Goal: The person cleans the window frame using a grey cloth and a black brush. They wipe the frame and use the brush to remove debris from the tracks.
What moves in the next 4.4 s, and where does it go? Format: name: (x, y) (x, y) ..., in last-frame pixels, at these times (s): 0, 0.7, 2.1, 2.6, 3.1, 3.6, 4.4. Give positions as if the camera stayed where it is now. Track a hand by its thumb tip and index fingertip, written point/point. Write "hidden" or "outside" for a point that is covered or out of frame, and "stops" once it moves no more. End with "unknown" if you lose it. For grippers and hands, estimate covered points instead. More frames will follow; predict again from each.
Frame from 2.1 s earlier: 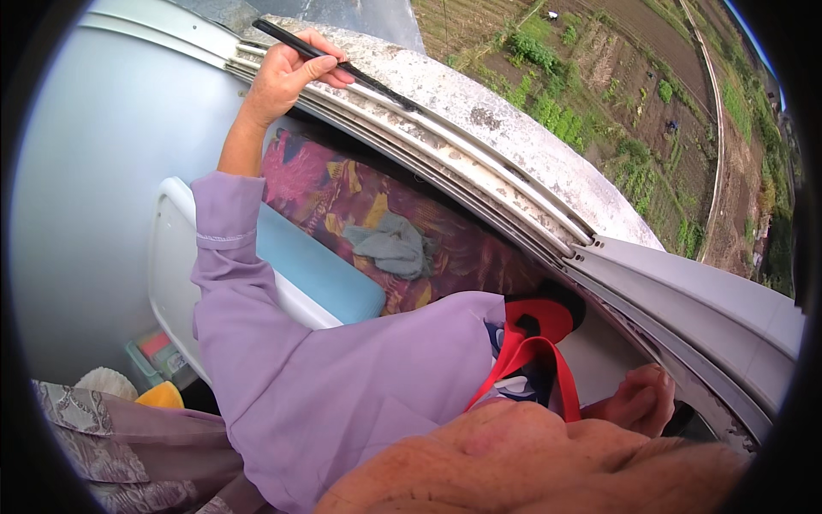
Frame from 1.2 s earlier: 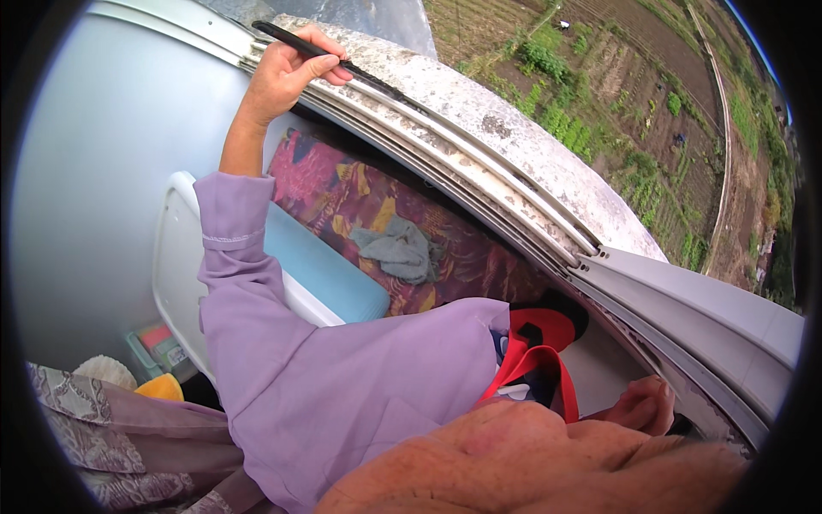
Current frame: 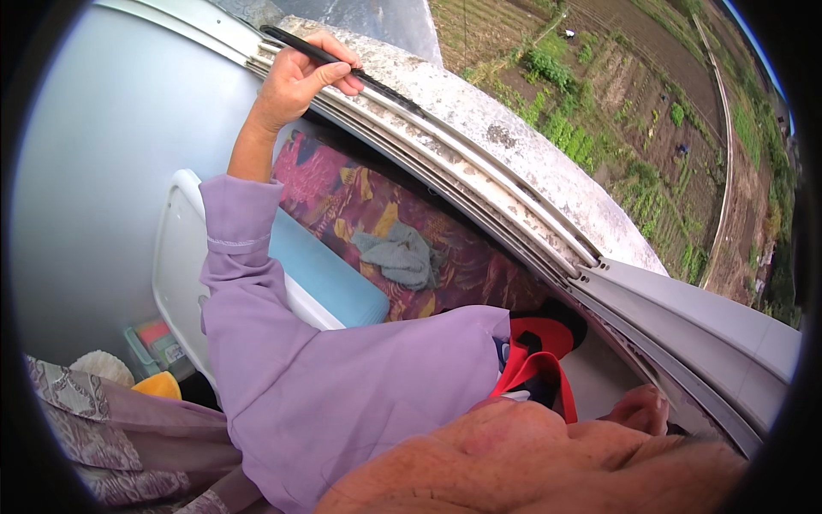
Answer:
black crevice brush: (352, 71) (351, 68) (298, 43) (259, 39) (292, 42) (273, 42) (255, 42)
left hand: (347, 67)/(353, 64) (346, 66)/(349, 63) (309, 37)/(299, 36) (256, 30)/(248, 26) (288, 30)/(283, 29) (270, 35)/(265, 33) (256, 33)/(250, 34)
right hand: (646, 410)/(657, 397) (625, 497)/(635, 507) (613, 399)/(612, 414) (617, 379)/(615, 393) (615, 356)/(616, 365) (619, 343)/(621, 349) (587, 372)/(591, 376)

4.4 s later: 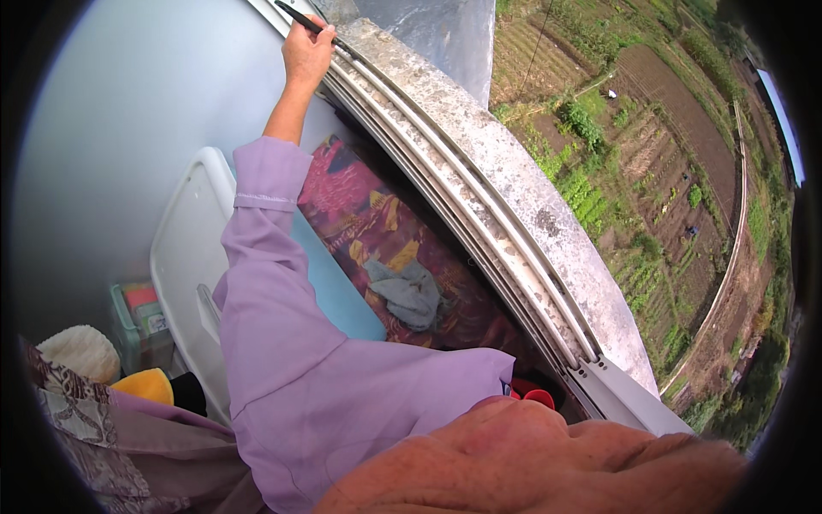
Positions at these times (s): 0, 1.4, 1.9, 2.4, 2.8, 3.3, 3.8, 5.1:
black crevice brush: (327, 36) (520, 236) (573, 302) (542, 238) (591, 321) (583, 297) (584, 297) (565, 304)
left hand: (331, 27)/(324, 25) (524, 233)/(524, 218) (574, 316)/(577, 303) (545, 255)/(550, 237) (584, 342)/(590, 332) (578, 317)/(585, 307) (585, 316)/(591, 304) (563, 299)/(571, 297)
right hand: (571, 467)/(574, 473) (566, 492)/(562, 508) (577, 494)/(580, 492) (580, 509)/(590, 501) (582, 508)/(595, 503) outside/(599, 509) (596, 510)/(608, 503) (603, 500)/(616, 488)

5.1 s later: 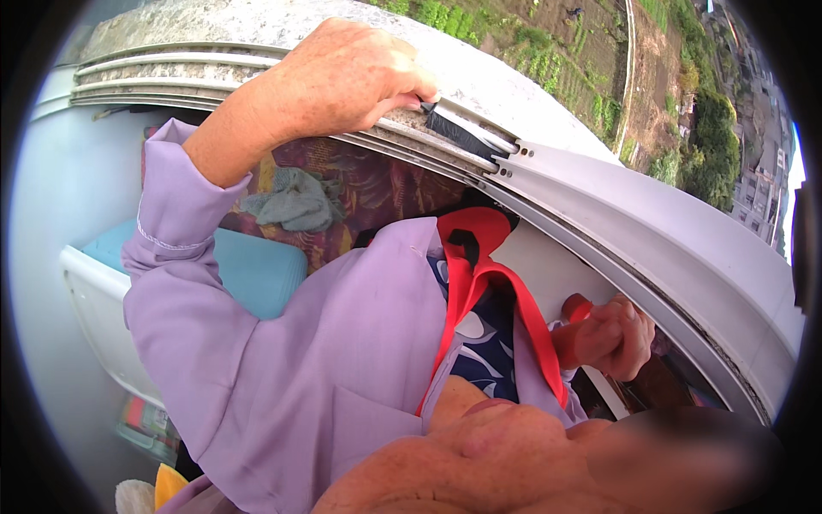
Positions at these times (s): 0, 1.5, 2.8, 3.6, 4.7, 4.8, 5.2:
black crevice brush: (424, 105) (339, 82) (335, 86) (248, 59) (303, 260) (326, 215) (304, 207)
left hand: (416, 101)/(427, 93) (313, 70)/(327, 61) (324, 78)/(338, 69) (232, 53)/(242, 39) (166, 340)/(247, 191) (109, 394)/(216, 103) (324, 237)/(346, 190)
right hand: (628, 318)/(636, 299) (621, 307)/(620, 287) (628, 292)/(631, 279) (631, 301)/(641, 287) (464, 233)/(457, 210) (467, 233)/(465, 205) (407, 260)/(401, 232)

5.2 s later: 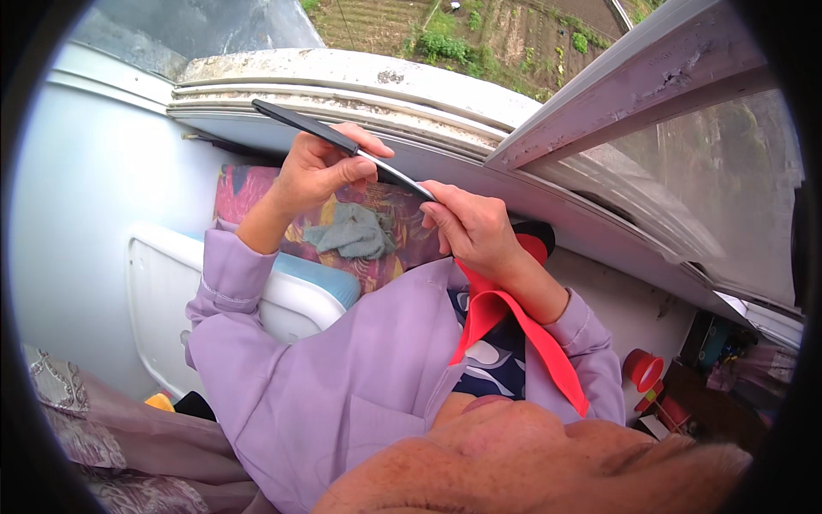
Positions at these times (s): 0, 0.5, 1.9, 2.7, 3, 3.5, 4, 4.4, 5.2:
black crevice brush: (356, 149) (326, 116) (396, 97) (265, 65) (347, 85) (322, 71) (283, 58) (273, 58) (289, 63)
left hand: (367, 162)/(383, 140) (339, 121)/(339, 123) (416, 98)/(402, 103) (284, 64)/(274, 71) (368, 90)/(351, 94) (340, 78)/(325, 83) (305, 62)/(291, 69) (297, 62)/(284, 71) (309, 67)/(296, 77)
right hand: (432, 205)/(424, 180) (527, 197)/(531, 169) (464, 188)/(459, 164) (421, 172)/(413, 156) (420, 171)/(416, 156) (426, 175)/(422, 159) (425, 171)/(420, 155) (429, 171)/(421, 154) (431, 168)/(420, 152)

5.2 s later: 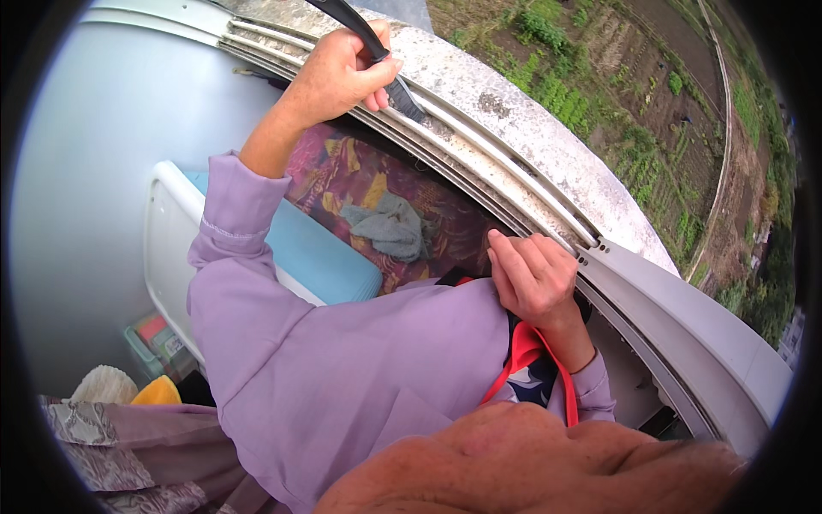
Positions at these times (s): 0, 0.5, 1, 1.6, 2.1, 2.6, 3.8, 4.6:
black crevice brush: (376, 49) (285, 24) (300, 19) (337, 31) (269, 19) (331, 31) (302, 26) (281, 21)
left hand: (402, 64)/(381, 69) (309, 28)/(294, 35) (317, 24)/(306, 30) (361, 38)/(347, 43) (285, 17)/(275, 26) (358, 40)/(343, 45) (320, 29)/(307, 35) (298, 20)/(286, 28)

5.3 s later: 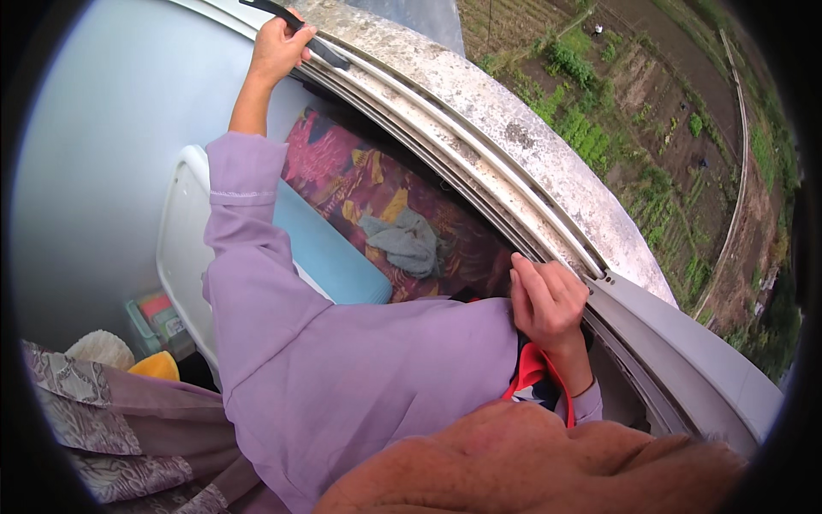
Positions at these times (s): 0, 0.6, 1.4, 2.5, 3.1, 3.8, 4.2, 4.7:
black crevice brush: (299, 27) (315, 14) (549, 160) (531, 155) stops
left hand: (316, 25)/(308, 31) (326, 8)/(316, 16) (433, 91)/(414, 64) (339, 62)/(313, 57) (332, 55)/(320, 49) (330, 49)/(323, 48) (326, 48)/(319, 48) (362, 25)/(354, 23)
right hand: (517, 270)/(520, 256) (516, 267)/(519, 254) (548, 233)/(555, 225) (542, 221)/(551, 215) stops

